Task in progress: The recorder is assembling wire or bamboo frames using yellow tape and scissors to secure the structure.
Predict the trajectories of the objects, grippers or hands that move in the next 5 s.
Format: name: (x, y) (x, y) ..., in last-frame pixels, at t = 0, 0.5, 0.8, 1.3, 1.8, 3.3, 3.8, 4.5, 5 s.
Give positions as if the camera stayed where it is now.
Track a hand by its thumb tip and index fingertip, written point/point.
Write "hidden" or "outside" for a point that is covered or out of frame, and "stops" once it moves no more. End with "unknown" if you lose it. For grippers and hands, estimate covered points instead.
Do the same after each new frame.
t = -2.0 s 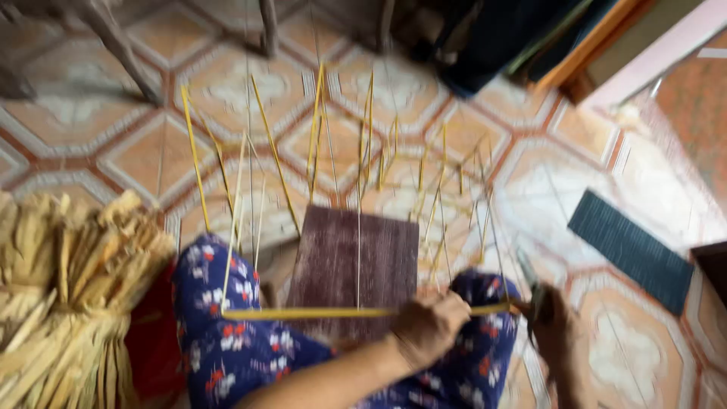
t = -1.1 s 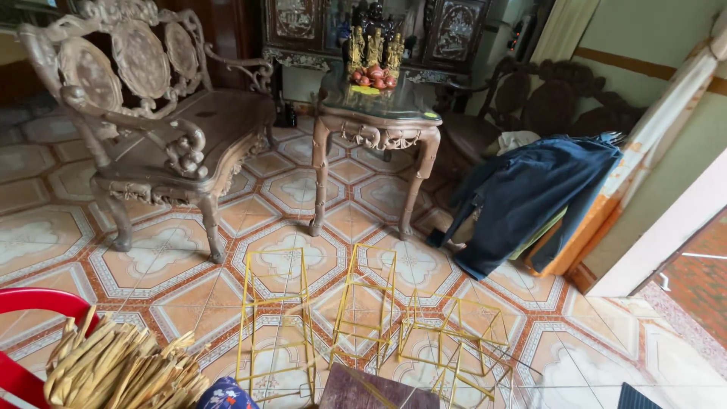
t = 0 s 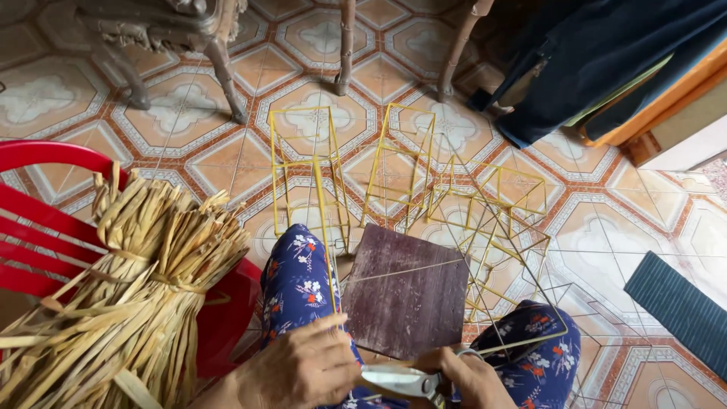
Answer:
large wire frame partly wrapped in yellow tape: (426, 273) (425, 270) (425, 266) (413, 254) (412, 248) (431, 270) (454, 289) (483, 314) (443, 326)
metal scissors: (415, 384) (454, 359) (546, 397) (572, 293) (544, 273) (538, 334) (464, 305) (467, 315) (399, 316)
roll of yellow tape: (403, 389) (416, 365) (463, 385) (557, 308) (537, 294) (523, 323) (455, 352) (425, 329) (362, 329)
left hand: (354, 389)/(351, 379) (365, 379)/(366, 359) (368, 375)/(368, 359) (366, 352)/(363, 349) (356, 353)/(356, 342) (515, 362)/(507, 338) unknown
right hand: (416, 389)/(419, 356) (430, 396)/(433, 355) outside/(515, 384) (557, 315)/(575, 291) (532, 294)/(549, 272) (527, 356)/(535, 320) (454, 386)/(425, 346) (441, 339)/(473, 301) (393, 338)/(398, 309)

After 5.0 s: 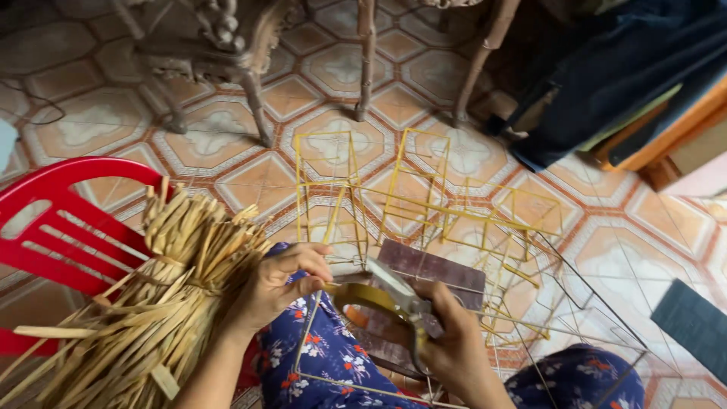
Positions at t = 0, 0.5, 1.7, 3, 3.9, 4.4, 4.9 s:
large wire frame partly wrapped in yellow tape: (449, 312) (434, 300) (439, 285) (436, 268) (542, 278) (518, 340) (440, 317)
metal scissors: (409, 304) (709, 385) (647, 346) (638, 356) (641, 280) (531, 334) outside
roll of yellow tape: (375, 315) (589, 367) (575, 343) (609, 359) (592, 339) (471, 358) (654, 390)
left hand: (321, 286)/(328, 279) (320, 282)/(322, 279) (371, 286)/(380, 273) (600, 344)/(598, 338) (538, 293)/(516, 272) (423, 329)/(424, 319) (355, 366)/(351, 359)
right hand: (403, 325)/(408, 297) (603, 362)/(597, 336) (614, 341)/(620, 331) (614, 349)/(612, 339) (600, 315)/(625, 267) (519, 341)/(503, 309) outside/(711, 382)

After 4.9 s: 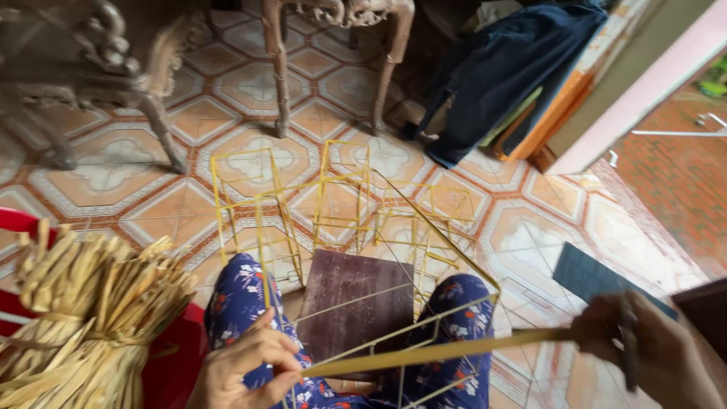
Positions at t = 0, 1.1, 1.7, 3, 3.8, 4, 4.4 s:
large wire frame partly wrapped in yellow tape: (375, 312) (381, 298) (375, 295) (393, 254) (400, 258) stops
metal scissors: (628, 339) (518, 294) (520, 313) (393, 265) (507, 258) (505, 259) (496, 282)
roll of yellow tape: (557, 336) (465, 300) (476, 321) (383, 277) (495, 286) (491, 280) (448, 284)
left hand: (299, 380)/(294, 374) (376, 318)/(385, 306) (499, 288)/(481, 294) (338, 274)/(345, 277) (344, 280)/(344, 285) (342, 281)/(340, 285) (350, 288)/(352, 277)
right hand: (587, 353)/(593, 319) (488, 298)/(495, 289) (486, 316)/(495, 303) (395, 289)/(394, 247) (498, 285)/(507, 252) (487, 282)/(499, 251) (469, 286)/(472, 268)

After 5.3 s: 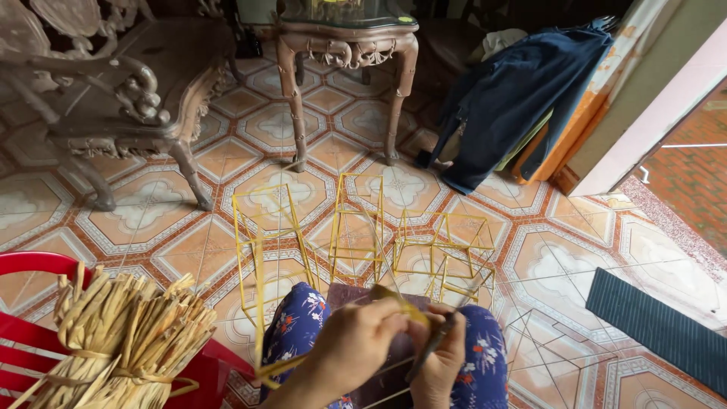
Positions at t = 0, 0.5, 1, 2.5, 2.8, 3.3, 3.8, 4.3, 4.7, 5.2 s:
large wire frame partly wrapped in yellow tape: (363, 312) (389, 293) (384, 316) (390, 319) (398, 312) (410, 316) (413, 319) (407, 317) (381, 325) (396, 325)
metal scissors: (437, 335) (351, 328) (359, 326) (514, 308) (548, 342) (536, 337) (542, 343) (538, 352) (537, 371) (448, 336)
roll of yellow tape: (409, 318) (331, 339) (338, 352) (502, 335) (535, 367) (507, 351) (513, 353) (521, 365) (476, 358) (416, 346)
left hand: (406, 318)/(403, 324) (289, 335)/(294, 360) (301, 343)/(311, 362) (327, 325)/(319, 316) (322, 327)/(322, 313) (330, 325)/(328, 309) (429, 330)/(428, 325) (518, 361)/(507, 360) (478, 403)/(454, 403) (365, 376)/(342, 367)
right hand: (418, 324)/(434, 310) (334, 352)/(354, 307) (339, 350)/(352, 320) (500, 339)/(495, 304) (533, 367)/(547, 338) (515, 354)/(527, 329) (518, 356)/(528, 330) (517, 368)/(524, 343) (512, 403)/(509, 350) (416, 379)/(422, 333)

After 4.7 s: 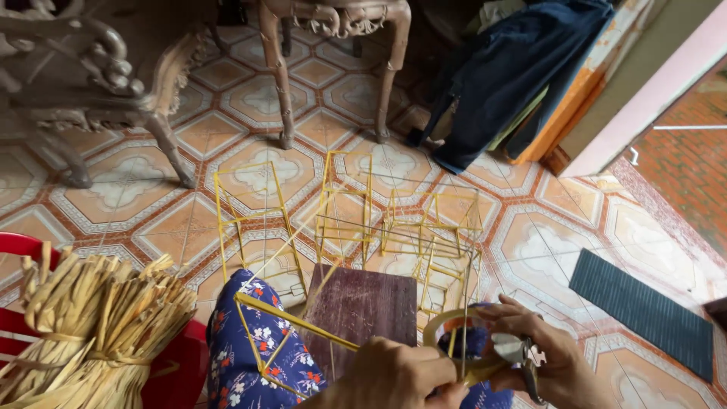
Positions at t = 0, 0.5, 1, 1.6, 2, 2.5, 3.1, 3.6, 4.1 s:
large wire frame partly wrapped in yellow tape: (363, 307) (377, 308) (367, 324) (340, 322) (353, 313) (356, 312) (357, 310) (353, 319) (353, 313)
metal scissors: (520, 354) (431, 320) (274, 321) (478, 295) (580, 282) (570, 284) (570, 296) (564, 304) (565, 312)
roll of yellow tape: (460, 341) (398, 330) (262, 333) (553, 328) (556, 304) (539, 303) (524, 323) (512, 325) (535, 332)
left hand: (460, 387)/(435, 386) (343, 361)/(319, 351) (218, 323)/(223, 303) (208, 337)/(206, 334) (207, 352)/(207, 350) (200, 348)/(201, 345) (228, 331)/(238, 321) (389, 324)/(373, 328) (528, 315)/(523, 309)
right hand: (494, 386)/(494, 334) (396, 364)/(405, 317) (262, 352)/(276, 314) (612, 293)/(603, 292) (557, 305)/(576, 277) (547, 302)/(555, 279) (547, 304)/(547, 291) (540, 312)/(539, 299) (540, 314)/(542, 305)

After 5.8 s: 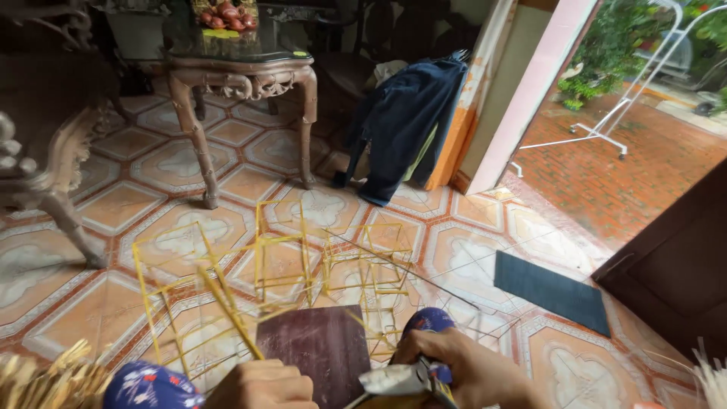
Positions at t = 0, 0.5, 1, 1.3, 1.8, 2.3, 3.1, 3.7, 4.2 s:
large wire frame partly wrapped in yellow tape: (341, 335) (319, 366) (302, 349) (313, 332) (327, 330) (323, 331) (247, 330) (250, 346) (290, 337)
metal scissors: (415, 381) (319, 404) (526, 376) (526, 378) (490, 359) (453, 368) (417, 343) (433, 321) (332, 344)
roll of yellow tape: (392, 400) outside (446, 408) (491, 384) (453, 365) (418, 368) (391, 314) (382, 340) (288, 361)
left hand: outside (229, 405)/(234, 392) (240, 395)/(240, 382) (235, 382)/(230, 376) (238, 375)/(251, 360) (376, 370)/(374, 368) outside (323, 378)/(302, 387) outside
right hand: outside/(405, 376) outside/(317, 399) outside/(446, 408) (508, 396)/(512, 374) (468, 373)/(474, 352) (434, 387)/(441, 364) (400, 355)/(403, 319) (409, 359)/(399, 315) (324, 394)/(323, 342)

